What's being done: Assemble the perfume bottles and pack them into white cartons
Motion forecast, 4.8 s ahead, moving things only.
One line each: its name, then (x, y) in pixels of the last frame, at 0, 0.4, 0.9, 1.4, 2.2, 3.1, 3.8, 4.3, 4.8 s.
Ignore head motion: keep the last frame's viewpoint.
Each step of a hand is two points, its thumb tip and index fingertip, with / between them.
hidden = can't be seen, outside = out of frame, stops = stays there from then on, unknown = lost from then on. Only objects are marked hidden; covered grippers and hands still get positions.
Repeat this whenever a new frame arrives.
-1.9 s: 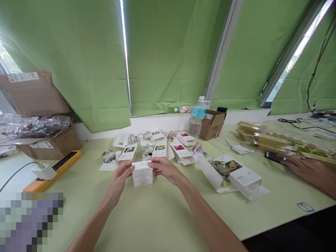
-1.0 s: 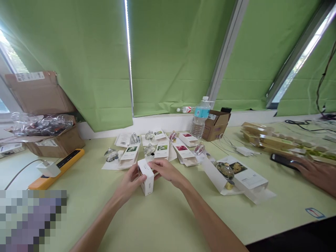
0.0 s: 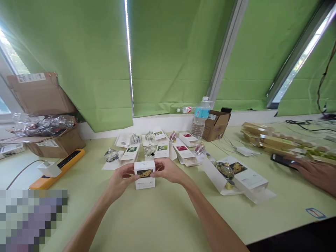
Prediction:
closed white carton with yellow flower picture: (145, 174) (144, 173) (144, 173) (144, 173) (144, 173) (144, 173) (135, 175) (129, 177) (108, 177)
left hand: (140, 175)/(141, 165) (139, 174)/(141, 166) (140, 176)/(141, 168) (133, 170)/(126, 181) (130, 174)/(125, 181) (132, 168)/(136, 177) (141, 179)/(127, 159) (137, 177)/(129, 165) (113, 172)/(108, 166)
right hand: (152, 177)/(148, 169) (151, 175)/(146, 167) (150, 177)/(147, 168) (157, 165)/(162, 176) (157, 176)/(158, 180) unknown

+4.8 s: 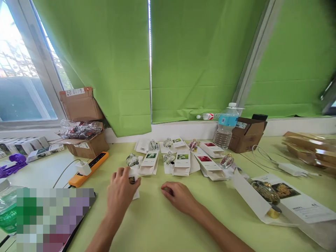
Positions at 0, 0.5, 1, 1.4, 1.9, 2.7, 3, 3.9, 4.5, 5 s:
closed white carton with yellow flower picture: (132, 182) (115, 175) (111, 168) (114, 163) (115, 162) (126, 145) (127, 141) stops
left hand: (137, 178)/(132, 171) (122, 178)/(114, 166) (120, 171)/(113, 159) (122, 167)/(114, 155) (115, 168)/(116, 153) (126, 149)/(126, 139) (127, 145)/(128, 136) (128, 146)/(130, 151) (166, 185)/(158, 196) (166, 186)/(159, 198)
right hand: (165, 193)/(162, 192) (166, 193)/(162, 192) (167, 195)/(163, 192) (168, 195)/(164, 192) (168, 196)/(164, 193) (165, 197)/(170, 202) (166, 198)/(168, 202) (166, 193)/(169, 199) (165, 197)/(168, 198) (233, 196)/(227, 188)

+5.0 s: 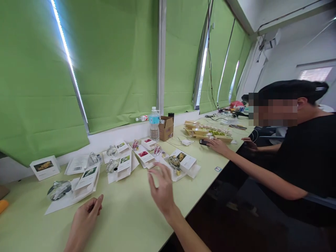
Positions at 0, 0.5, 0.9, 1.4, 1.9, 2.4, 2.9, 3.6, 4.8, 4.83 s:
open white carton with yellow flower picture: (185, 162) (185, 162) (185, 162) (185, 162) (185, 162) (185, 162) (185, 162) (185, 162) (124, 209) (123, 209)
white paper liner sheet: (172, 172) (170, 169) (169, 172) (158, 183) (140, 197) (120, 211) (102, 223) (96, 228) outside outside
round glass perfume bottle: (174, 162) (174, 162) (173, 164) (164, 172) (149, 183) (133, 193) (123, 200) (121, 202) (98, 216) (96, 217)
gold bottle cap: (177, 172) (177, 172) (176, 174) (168, 184) (153, 197) (136, 210) (124, 219) (121, 221) (95, 240) (94, 240)
left hand: (104, 196)/(98, 213) (105, 196)/(99, 212) (105, 196)/(99, 212) (104, 196)/(99, 212) (103, 196)/(99, 211) (96, 194)/(102, 198) (92, 202)/(96, 196) (87, 210)/(92, 198) (55, 230)/(67, 213) (54, 231)/(65, 214)
right hand: (151, 175)/(148, 171) (166, 179)/(164, 173) (163, 182)/(162, 175) (153, 197)/(151, 188) (133, 219)/(130, 204) (106, 248)/(105, 225) outside/(85, 246) outside (123, 204)/(121, 198) (122, 205)/(119, 200)

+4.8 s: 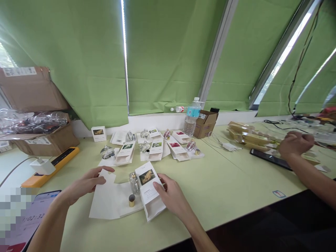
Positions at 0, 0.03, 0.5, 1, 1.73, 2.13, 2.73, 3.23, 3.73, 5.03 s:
open white carton with yellow flower picture: (150, 187) (149, 187) (135, 190) (144, 187) (155, 184) (157, 183) (157, 185) (158, 183) (156, 182) (155, 175)
white paper liner sheet: (113, 198) (112, 198) (97, 199) (90, 197) (98, 190) stops
round glass perfume bottle: (134, 183) (133, 183) (121, 184) (115, 183) stops
gold bottle cap: (132, 200) (131, 200) (115, 201) (109, 200) (106, 200) stops
left hand: (108, 179)/(114, 171) (107, 179)/(113, 171) (94, 175)/(98, 169) (88, 173)/(92, 167) (85, 165)/(81, 166) (94, 161)/(95, 164) (145, 180)/(144, 186) (148, 174)/(141, 188) (149, 174)/(145, 188) (149, 170)/(147, 174)
right hand: (157, 183)/(154, 177) (156, 183)/(153, 178) (142, 186)/(141, 184) unknown

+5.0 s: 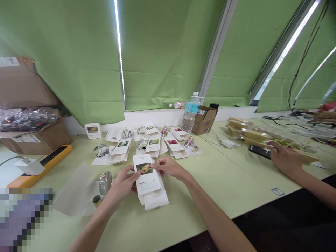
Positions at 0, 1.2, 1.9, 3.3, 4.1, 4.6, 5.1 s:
open white carton with yellow flower picture: (147, 178) (144, 176) (148, 167) (146, 160) (145, 164) (144, 167) (140, 161)
left hand: (143, 170)/(141, 173) (142, 168)/(140, 165) (140, 164)/(137, 154) (135, 171)/(138, 155) (140, 166)/(138, 157) (142, 165)/(142, 159) (133, 161)/(129, 153)
right hand: (152, 167)/(159, 171) (152, 170)/(158, 169) (156, 157)/(157, 163) (159, 158)/(155, 151) (155, 162)/(149, 150) (152, 165)/(146, 153) (153, 173)/(148, 149)

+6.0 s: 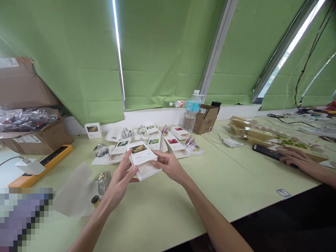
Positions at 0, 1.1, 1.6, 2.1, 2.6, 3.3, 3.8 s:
left hand: (138, 164)/(132, 149) (139, 167)/(133, 152) (137, 165)/(131, 150) (137, 164)/(132, 150) (138, 165)/(132, 150) (134, 159)/(129, 150) (131, 159)/(130, 150)
right hand: (153, 162)/(150, 150) (151, 165)/(146, 154) (153, 161)/(148, 152) (151, 164)/(147, 153) (152, 163)/(146, 155) (154, 160)/(150, 148) (151, 166)/(147, 154)

